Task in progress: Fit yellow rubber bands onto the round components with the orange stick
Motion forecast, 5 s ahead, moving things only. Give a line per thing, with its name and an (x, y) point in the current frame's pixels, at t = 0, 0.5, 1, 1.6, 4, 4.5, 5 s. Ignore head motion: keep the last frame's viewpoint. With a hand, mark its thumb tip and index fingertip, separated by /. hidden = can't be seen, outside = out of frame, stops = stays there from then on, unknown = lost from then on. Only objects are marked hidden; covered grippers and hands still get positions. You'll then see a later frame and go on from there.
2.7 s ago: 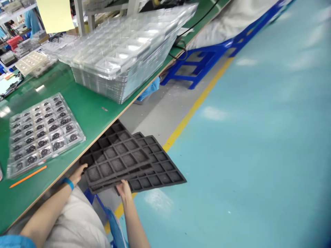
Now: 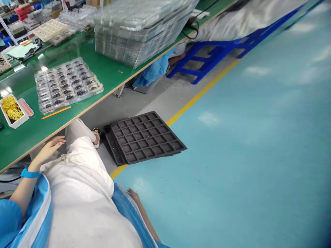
left hand: (63, 142)/(65, 138) (65, 152)/(65, 144) (48, 158)/(50, 148) outside unknown
right hand: (129, 180)/(128, 179) (123, 159)/(123, 159) (99, 146)/(99, 145) (62, 178)/(61, 172) unknown

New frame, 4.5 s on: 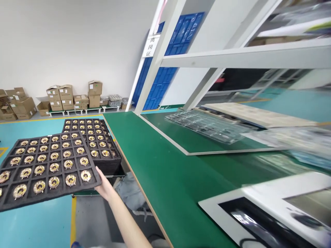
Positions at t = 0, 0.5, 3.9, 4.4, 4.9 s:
black tray of gold components: (46, 167) (72, 157) (141, 131) stops
right hand: (96, 166)/(87, 170) (107, 178)/(108, 166) unknown

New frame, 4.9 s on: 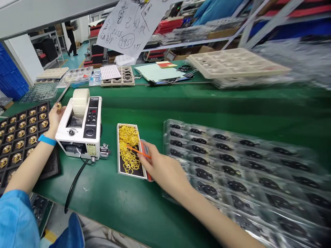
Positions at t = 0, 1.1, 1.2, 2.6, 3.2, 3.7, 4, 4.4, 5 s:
orange stick: (142, 154) (170, 184) (169, 184) (154, 205) (183, 200) (141, 190) (145, 181) (151, 188) (147, 191)
round gold component: (58, 107) (124, 163) (124, 163) (126, 169) (120, 174) (125, 170) (126, 172) (126, 167) (125, 169)
left hand: (51, 100)/(56, 104) (124, 166)/(124, 158) (124, 166)/(124, 159) (133, 172)/(134, 163) (133, 179)/(127, 173) (127, 174)/(133, 165) (125, 177)/(134, 162) (122, 174)/(128, 159) (122, 176)/(131, 161)
right hand: (143, 154)/(143, 144) (144, 176)/(134, 175) (144, 176)/(133, 175) (140, 186)/(129, 179) (161, 183)/(145, 174) (132, 172)/(129, 173) (132, 169)/(130, 172) (132, 175)/(133, 182) (131, 173)/(128, 175)

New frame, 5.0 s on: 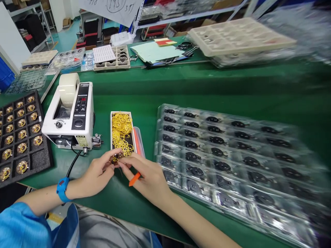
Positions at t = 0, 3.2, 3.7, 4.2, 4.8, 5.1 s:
orange stick: (137, 178) hidden (223, 198) (162, 160) (150, 156) (146, 157)
round gold component: (116, 158) (111, 161) (124, 159) (121, 156) (122, 158) (122, 159)
small black disc: hidden hidden (191, 183) (133, 161) (124, 159) (122, 158)
left hand: (114, 165)/(122, 150) (110, 178)/(118, 153) (124, 161)/(129, 150) (123, 164)/(128, 146) (121, 167)/(129, 148) (123, 167)/(130, 149)

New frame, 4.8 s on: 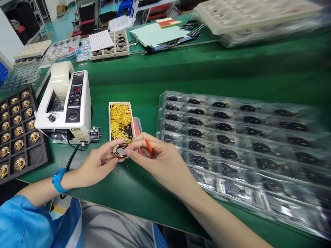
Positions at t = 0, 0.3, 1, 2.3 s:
orange stick: (149, 147) (144, 148) (136, 151) (140, 173)
round gold component: (120, 151) (119, 151) (117, 153) (115, 159)
left hand: (119, 159)/(126, 139) (121, 160)/(128, 141) (121, 153)/(121, 148) (117, 161)/(120, 154)
right hand: (127, 148)/(126, 155) (127, 147)/(127, 155) (121, 149)/(122, 157) (123, 157)/(119, 158)

